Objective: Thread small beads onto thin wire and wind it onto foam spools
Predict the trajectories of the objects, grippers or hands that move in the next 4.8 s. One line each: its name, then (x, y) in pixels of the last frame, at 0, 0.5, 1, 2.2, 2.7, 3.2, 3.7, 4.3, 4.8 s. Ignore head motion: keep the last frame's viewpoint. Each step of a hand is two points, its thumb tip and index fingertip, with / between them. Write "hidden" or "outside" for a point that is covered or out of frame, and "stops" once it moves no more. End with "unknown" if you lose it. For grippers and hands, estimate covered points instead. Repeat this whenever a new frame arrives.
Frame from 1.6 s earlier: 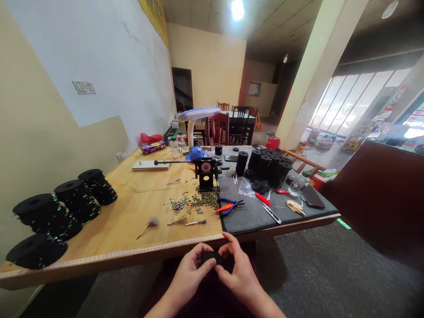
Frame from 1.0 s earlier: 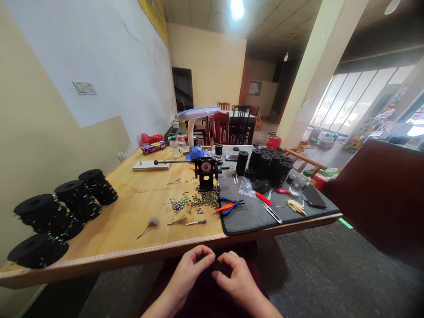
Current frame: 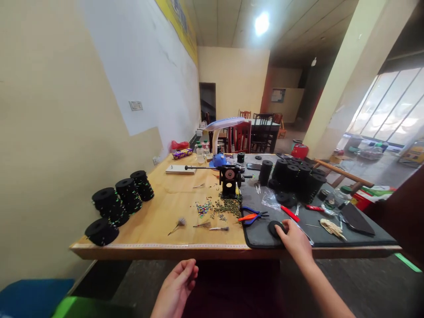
brownish bundle of beads on wire loops: (203, 224) (203, 224) (203, 224) (203, 224) (205, 222) (214, 245) (224, 281) stops
left hand: (195, 263)/(193, 262) (211, 264)/(212, 269) (221, 271)/(218, 278) (224, 255)/(223, 263) (205, 227)/(209, 219) (220, 249)/(214, 250) (234, 282)/(224, 287) (233, 287)/(223, 290) (234, 281)/(230, 283)
right hand: (278, 225)/(282, 223) (217, 252)/(214, 256) (224, 240)/(225, 245) (221, 262)/(222, 272) (230, 260)/(233, 267) (236, 263)/(237, 272) (228, 279)/(230, 285) (227, 281)/(228, 288) (231, 273)/(233, 283)

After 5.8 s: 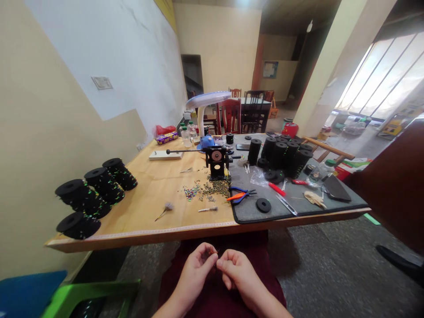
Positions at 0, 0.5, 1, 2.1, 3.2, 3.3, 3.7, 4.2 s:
brownish bundle of beads on wire loops: (212, 254) (213, 257) (215, 258) (214, 255) (200, 244) (193, 242) (203, 249) (206, 247)
left hand: (220, 254)/(216, 255) (220, 256)/(218, 259) (222, 259)/(220, 262) (221, 257)/(218, 254) (208, 239)/(208, 240) (202, 237)/(202, 237) (219, 249)/(220, 250) (220, 244)/(218, 252)
right hand: (216, 258)/(221, 267) (219, 252)/(223, 259) (223, 248)/(226, 254) (224, 248)/(228, 255) (223, 262)/(228, 266) (225, 257)/(230, 262) (225, 253)/(229, 261) (226, 245)/(224, 236)

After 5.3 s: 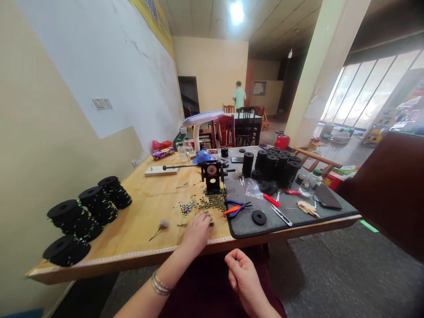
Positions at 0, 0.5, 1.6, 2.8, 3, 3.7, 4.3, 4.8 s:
gray bead bundle with silver stem: (209, 223) (215, 260) (217, 269) (213, 273) stops
left hand: (207, 226)/(211, 223) (219, 251)/(214, 255) (223, 266)/(216, 273) (220, 264)/(216, 269) (221, 265)/(217, 271) (224, 268)/(219, 273) (225, 271)/(221, 275) (225, 272)/(221, 276)
right hand: (226, 254)/(228, 262) (229, 255)/(230, 261) (219, 261)/(224, 269) (219, 267)/(224, 278) (220, 264)/(225, 276) (224, 260)/(226, 269) (227, 257)/(229, 266) (229, 255)/(229, 263)

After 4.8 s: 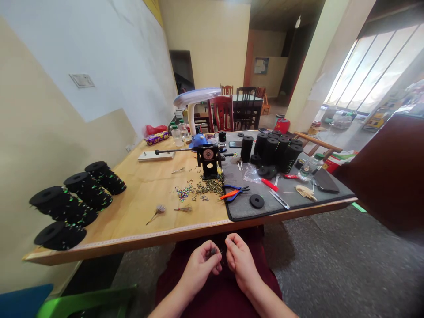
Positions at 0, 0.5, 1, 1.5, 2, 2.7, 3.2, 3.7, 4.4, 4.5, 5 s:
gray bead bundle with silver stem: (211, 255) (212, 255) (213, 255) (208, 255) (203, 252) (201, 258) (200, 246) (201, 234) hidden hidden hidden
left hand: (222, 253)/(219, 256) (218, 247)/(214, 251) (218, 253)/(217, 249) (219, 252)/(217, 255) (217, 244)/(216, 244) (218, 250)/(218, 250) (215, 241)/(213, 249) (209, 231)/(209, 237) (208, 198)/(209, 199) (209, 197)/(208, 198) (212, 202)/(213, 206)
right hand: (226, 237)/(227, 244) (226, 239)/(227, 245) (226, 238)/(227, 245) (223, 240)/(226, 246) (214, 257)/(220, 261) (220, 250)/(224, 256) (222, 242)/(220, 235) (215, 244)/(221, 248) (227, 239)/(230, 245) stops

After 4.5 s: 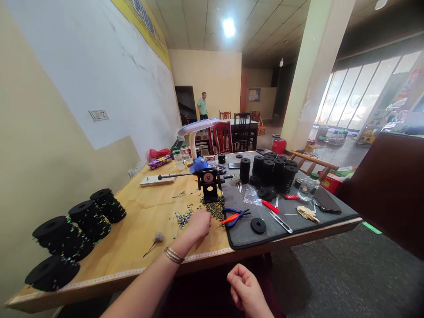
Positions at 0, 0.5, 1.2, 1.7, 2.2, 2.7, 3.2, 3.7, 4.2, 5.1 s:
left hand: (209, 222)/(209, 224) (212, 227)/(213, 232) (208, 251)/(208, 257) (212, 278)/(213, 280) (213, 278)/(216, 284) (213, 277)/(216, 283) (213, 278)/(216, 285) (215, 282)/(216, 289) (217, 280)/(215, 289) (195, 257)/(190, 267)
right hand: (229, 271)/(232, 280) (229, 272)/(233, 281) (225, 275)/(229, 285) (214, 286)/(218, 297) (213, 286)/(217, 297) (212, 286)/(217, 297) (213, 286)/(216, 297) (214, 281)/(217, 291) (216, 289)/(218, 299) (245, 271)/(242, 273)

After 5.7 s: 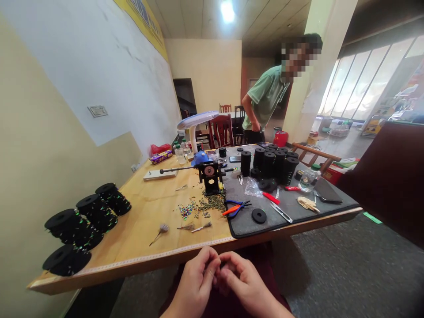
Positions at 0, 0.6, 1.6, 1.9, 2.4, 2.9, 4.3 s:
gray bead bundle with silver stem: (203, 226) (207, 225) (211, 273) (206, 270) (206, 272) (216, 272) (220, 278)
left hand: (222, 261)/(218, 271) (204, 229)/(208, 220) (224, 272)/(221, 264) (222, 265)/(221, 272) (221, 265)/(220, 275) (221, 267)/(217, 269) (225, 269)/(219, 276)
right hand: (219, 270)/(213, 265) (229, 257)/(231, 263) (226, 263)/(228, 269) (223, 267)/(225, 273) (221, 272)/(223, 277) (227, 259)/(231, 268) (225, 260)/(228, 269)

